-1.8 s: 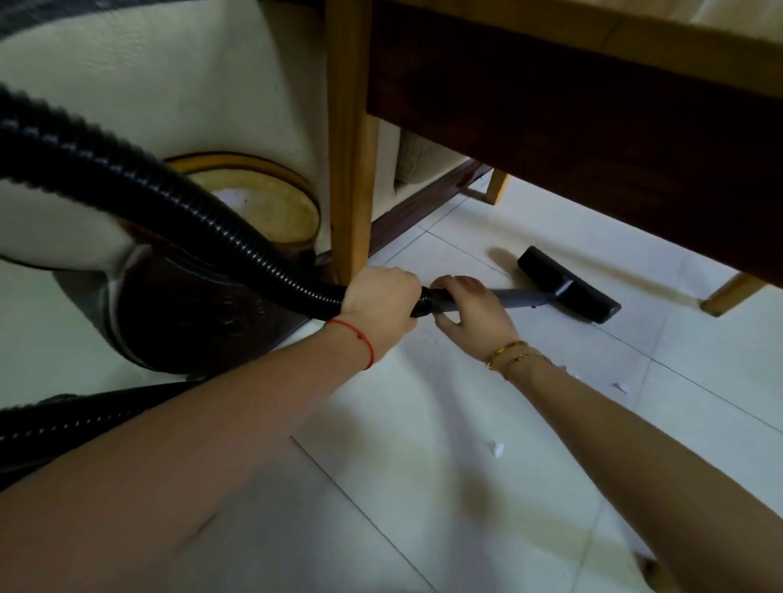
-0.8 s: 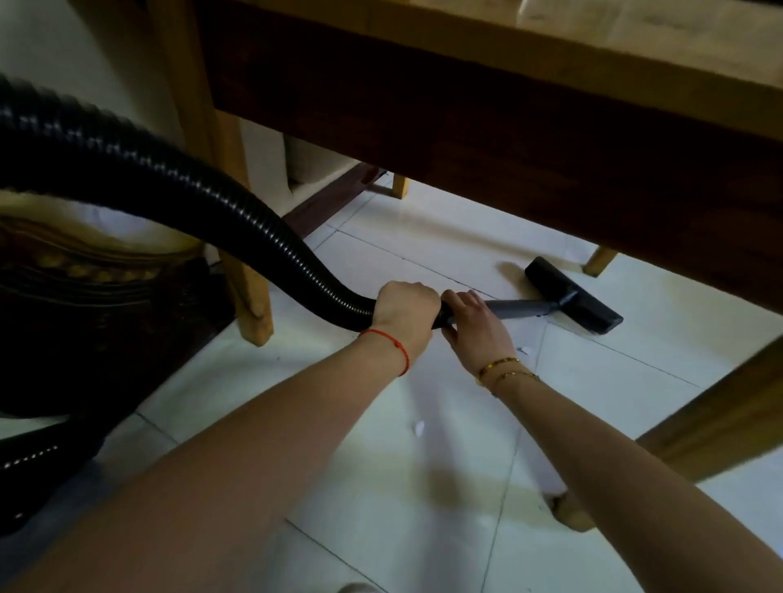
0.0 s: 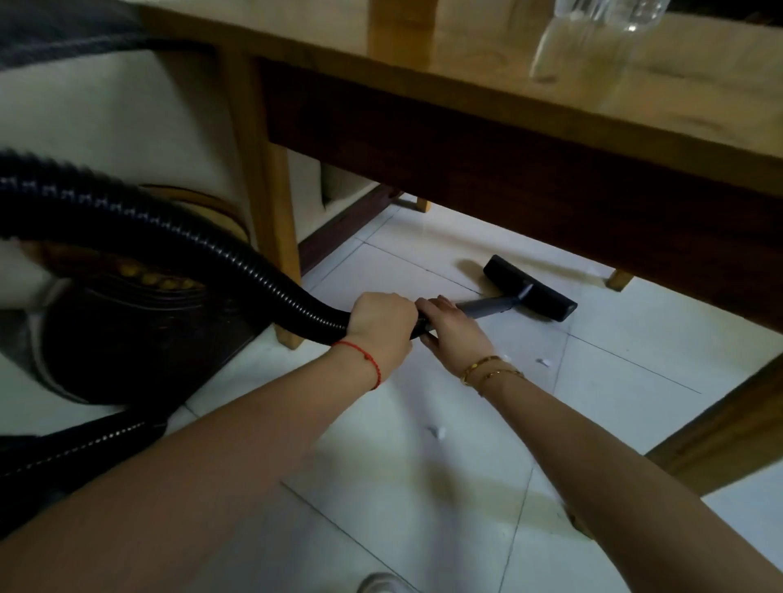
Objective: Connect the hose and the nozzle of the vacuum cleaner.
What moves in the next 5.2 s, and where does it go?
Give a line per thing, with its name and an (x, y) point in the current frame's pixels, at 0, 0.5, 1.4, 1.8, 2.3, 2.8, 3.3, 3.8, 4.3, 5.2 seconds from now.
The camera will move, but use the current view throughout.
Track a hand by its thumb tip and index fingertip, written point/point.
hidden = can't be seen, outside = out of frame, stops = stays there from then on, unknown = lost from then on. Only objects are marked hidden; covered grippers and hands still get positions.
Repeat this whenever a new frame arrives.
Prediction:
black vacuum hose with floor nozzle: (420, 323) (267, 349) (335, 279) (400, 258) (362, 292) (323, 331) (466, 324) (485, 326) (338, 339) (225, 358)
left hand: (403, 320)/(400, 307) (238, 349)/(232, 333) (319, 280)/(314, 272) (388, 259)/(379, 254) (347, 294)/(338, 280) (311, 333)/(301, 313) (449, 323)/(444, 305) (467, 324)/(463, 311) (319, 339)/(311, 318) (191, 363)/(186, 340)
right hand: (425, 329)/(415, 312) (277, 357)/(261, 333) (339, 286)/(330, 271) (395, 267)/(393, 256) (360, 300)/(361, 289) (326, 334)/(335, 319) (461, 329)/(468, 317) (480, 330)/(483, 316) (333, 346)/(340, 327) (216, 373)/(205, 343)

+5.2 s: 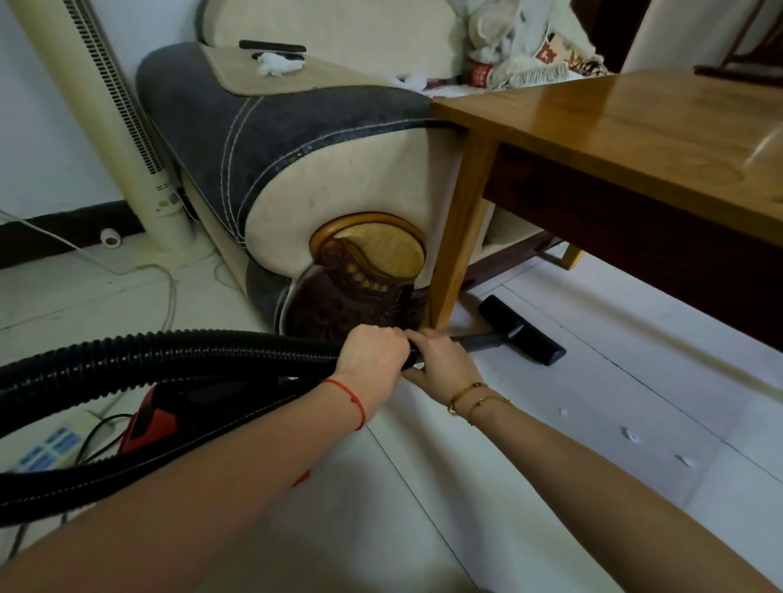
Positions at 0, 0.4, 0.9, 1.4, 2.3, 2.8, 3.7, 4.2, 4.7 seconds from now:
black vacuum hose with floor nozzle: (412, 353) (475, 326) (545, 316) (502, 342) (542, 377) (631, 397) (454, 368) (430, 357) (513, 331)
left hand: (395, 349)/(394, 332) (458, 321)/(459, 316) (533, 313)/(528, 307) (495, 339)/(489, 326) (533, 374)/(531, 355) (613, 386)/(615, 375) (445, 365)/(442, 347) (421, 352)/(418, 336) (501, 328)/(499, 317)
right hand: (400, 362)/(396, 338) (461, 335)/(458, 313) (535, 327)/(532, 315) (503, 353)/(498, 342) (538, 382)/(545, 367) (620, 401)/(626, 384) (447, 374)/(449, 351) (425, 360)/(425, 340) (506, 338)/(503, 325)

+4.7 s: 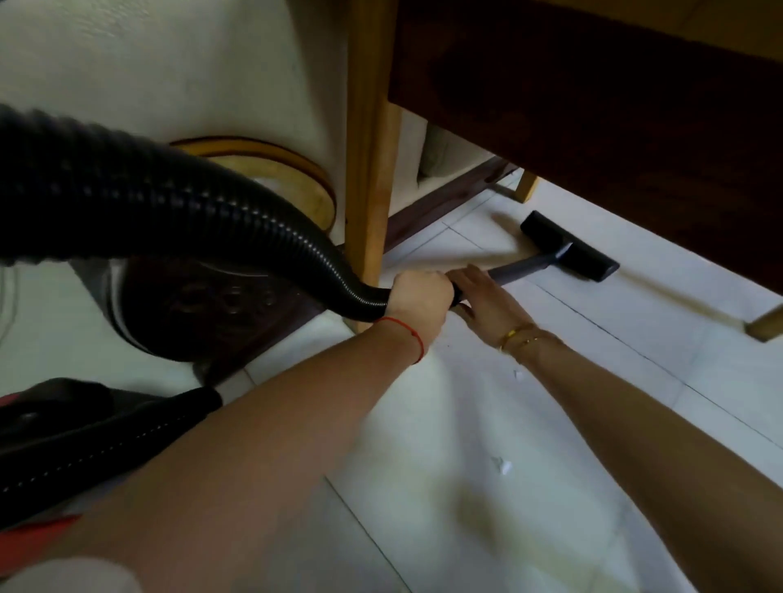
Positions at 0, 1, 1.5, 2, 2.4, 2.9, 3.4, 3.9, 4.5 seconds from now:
black vacuum hose with floor nozzle: (455, 293) (429, 348) (423, 375) (562, 385) (601, 392) (503, 383) (359, 395) (350, 382) (391, 329)
left hand: (439, 292)/(436, 277) (420, 351)/(409, 330) (415, 379)/(407, 348) (546, 382)/(547, 356) (583, 387)/(581, 362) (493, 382)/(488, 355) (344, 400)/(335, 369) (334, 387)/(325, 360) (372, 329)/(363, 317)
right hand: (447, 303)/(443, 286) (430, 358)/(427, 336) (422, 380)/(427, 355) (554, 392)/(558, 371) (591, 398)/(590, 380) (496, 392)/(495, 372) (359, 403)/(351, 373) (351, 388)/(341, 362) (391, 348)/(384, 323)

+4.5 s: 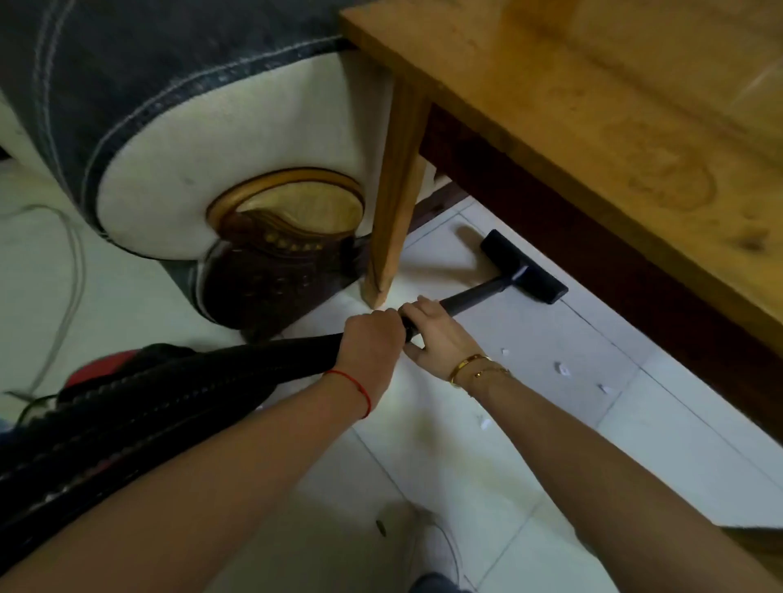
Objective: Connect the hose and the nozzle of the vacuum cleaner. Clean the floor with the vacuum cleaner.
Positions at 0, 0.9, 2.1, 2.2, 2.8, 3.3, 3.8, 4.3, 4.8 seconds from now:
black vacuum hose with floor nozzle: (407, 326) outside outside outside (101, 438) (142, 517) hidden hidden outside
left hand: (394, 328)/(388, 318) outside outside outside (19, 498)/outside outside unknown
right hand: (406, 339)/(402, 319) outside outside outside/(146, 589) (138, 451)/(137, 418) (180, 526)/(168, 491) unknown

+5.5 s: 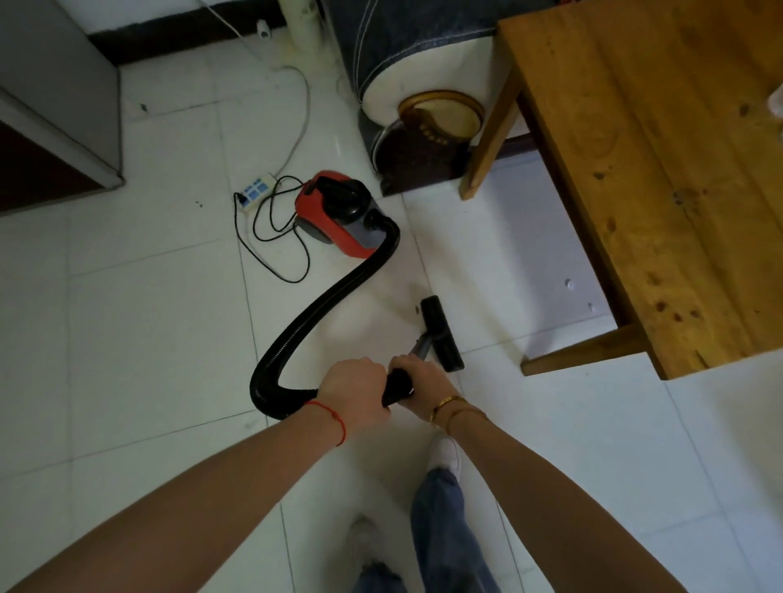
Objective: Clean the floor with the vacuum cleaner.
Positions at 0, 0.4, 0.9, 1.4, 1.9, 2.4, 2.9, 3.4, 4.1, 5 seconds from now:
black vacuum hose with floor nozzle: (398, 386) (340, 481) (425, 530) (568, 558) (643, 568) outside (659, 574) outside outside outside
red and black vacuum canister: (341, 214) (341, 238) (344, 253) (366, 261) (366, 261) (366, 261) (366, 261) (628, 335) (672, 337) (387, 285)
left hand: (384, 397)/(375, 388) (324, 504)/(316, 484) (409, 547)/(403, 543) (559, 584)/(551, 574) (637, 592)/outside outside outside/(647, 588) outside outside outside
right hand: (398, 390)/(394, 378) (345, 478)/(342, 465) (424, 527)/(422, 509) (555, 553)/(553, 534) (628, 563)/(619, 543) (599, 591)/(593, 572) (650, 572)/(642, 554) outside/(776, 467) outside (768, 584)/(746, 573)

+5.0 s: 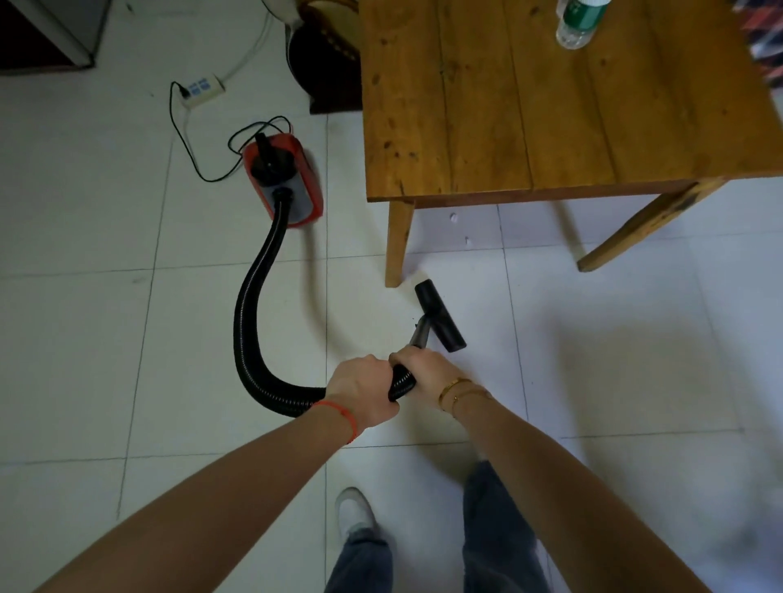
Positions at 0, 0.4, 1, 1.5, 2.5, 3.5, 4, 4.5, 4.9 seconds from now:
black vacuum hose with floor nozzle: (401, 380) (492, 315) (502, 283) (449, 298) (484, 250) (419, 273) (421, 281) (456, 234) (480, 220)
left hand: (387, 393)/(380, 389) (485, 326)/(478, 324) (493, 292)/(490, 289) (438, 310)/(434, 308) (469, 262)/(469, 255) (413, 287)/(410, 285) (415, 294)/(411, 290) (445, 248)/(444, 240) (467, 233)/(467, 228)
right hand: (407, 378)/(398, 372) (492, 313)/(485, 310) (504, 281)/(497, 275) (448, 297)/(451, 289) (487, 247)/(486, 243) (418, 272)/(416, 264) (420, 280)/(416, 273) (454, 233)/(451, 219) (479, 214)/(478, 209)

